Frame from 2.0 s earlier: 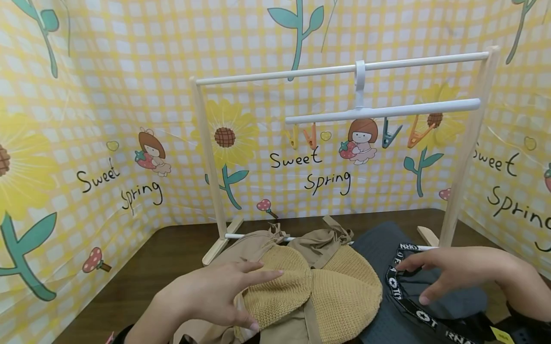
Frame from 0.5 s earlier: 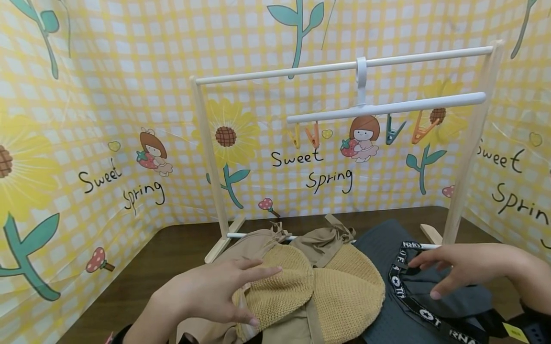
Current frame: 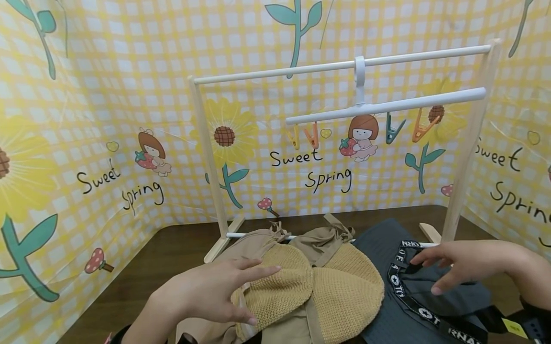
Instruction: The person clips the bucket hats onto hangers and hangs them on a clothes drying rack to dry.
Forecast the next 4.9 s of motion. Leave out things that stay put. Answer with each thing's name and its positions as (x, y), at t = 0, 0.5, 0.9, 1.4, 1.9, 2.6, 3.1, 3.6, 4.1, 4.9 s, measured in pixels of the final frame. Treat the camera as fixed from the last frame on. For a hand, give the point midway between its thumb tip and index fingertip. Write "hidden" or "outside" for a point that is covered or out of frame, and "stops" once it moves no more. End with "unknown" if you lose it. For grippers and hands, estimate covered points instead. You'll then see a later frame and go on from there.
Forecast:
right hand: (412, 272) (413, 271) (417, 270) (421, 268) (424, 265) (429, 264) (431, 264) (434, 264) (435, 264) (439, 265)

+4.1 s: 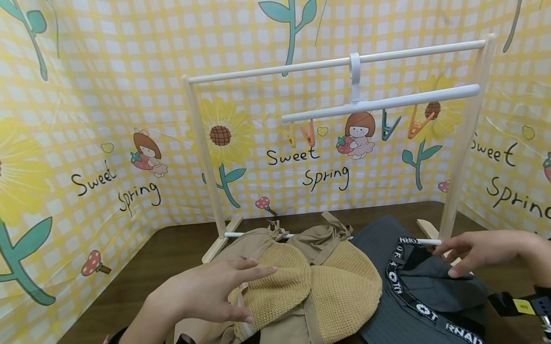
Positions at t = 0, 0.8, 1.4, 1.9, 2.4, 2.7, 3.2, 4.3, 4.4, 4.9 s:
right hand: (433, 260) (436, 261) (437, 262) (437, 260) (438, 262) (439, 262) (439, 262) (443, 263) stops

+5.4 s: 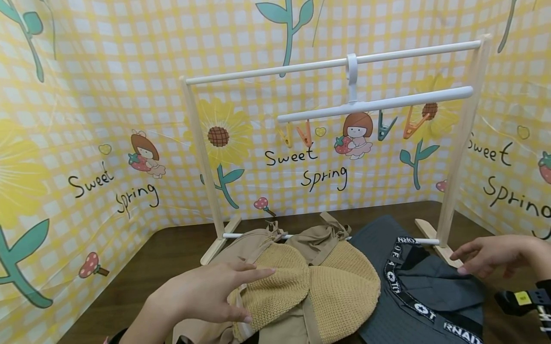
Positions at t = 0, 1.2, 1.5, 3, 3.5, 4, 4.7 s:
right hand: (442, 263) (442, 264) (441, 264) (439, 260) (440, 258) (440, 258) (434, 252)

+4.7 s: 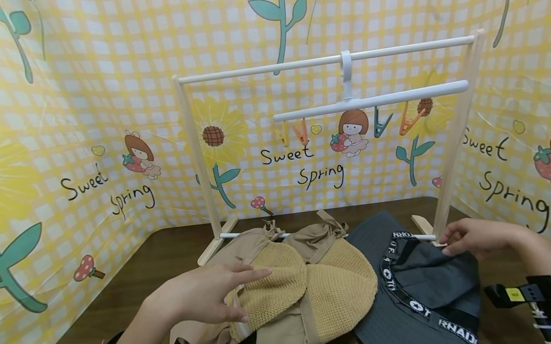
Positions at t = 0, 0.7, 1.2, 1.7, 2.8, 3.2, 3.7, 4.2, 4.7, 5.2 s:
dark gray bucket hat with lettered band: (410, 281) (409, 281) (409, 280) (408, 279) (408, 277) (409, 275) (409, 273) (409, 270) (413, 266) (415, 266)
right hand: (431, 248) (426, 243) (422, 240) (421, 239) (415, 232) (414, 227) (412, 219) (413, 211) (416, 203) (416, 203)

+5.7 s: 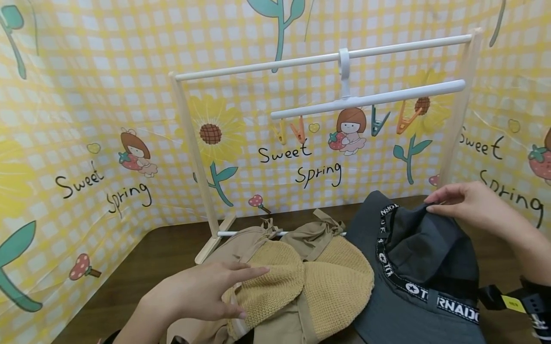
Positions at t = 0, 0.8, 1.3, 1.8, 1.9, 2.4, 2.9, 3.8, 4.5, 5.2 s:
dark gray bucket hat with lettered band: (412, 266) (412, 265) (410, 259) (411, 255) (411, 255) (412, 255) (413, 253) (414, 251) (414, 249) (415, 247)
left hand: (250, 292) (243, 279) (243, 280) (263, 272) (268, 268) (292, 260) (313, 244) (350, 210) (366, 198) (377, 191)
right hand: (413, 205) (411, 203) (400, 194) (398, 187) (398, 187) (398, 186) (397, 184) (393, 180) (391, 176) (391, 172)

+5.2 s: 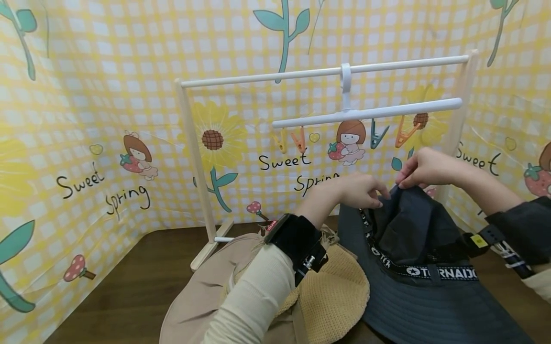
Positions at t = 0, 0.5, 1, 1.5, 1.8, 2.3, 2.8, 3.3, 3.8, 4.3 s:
dark gray bucket hat with lettered band: (412, 258) (417, 251) (420, 241) (419, 230) (418, 226) (416, 225) (405, 221) (405, 222) (406, 219) (409, 219)
left hand: (375, 202) (381, 196) (379, 193) (379, 184) (379, 182) (387, 178) (395, 169) (392, 169) (379, 170) (370, 169)
right hand: (389, 184) (391, 178) (391, 171) (390, 162) (389, 158) (389, 155) (390, 148) (385, 150) (390, 144) (391, 132)

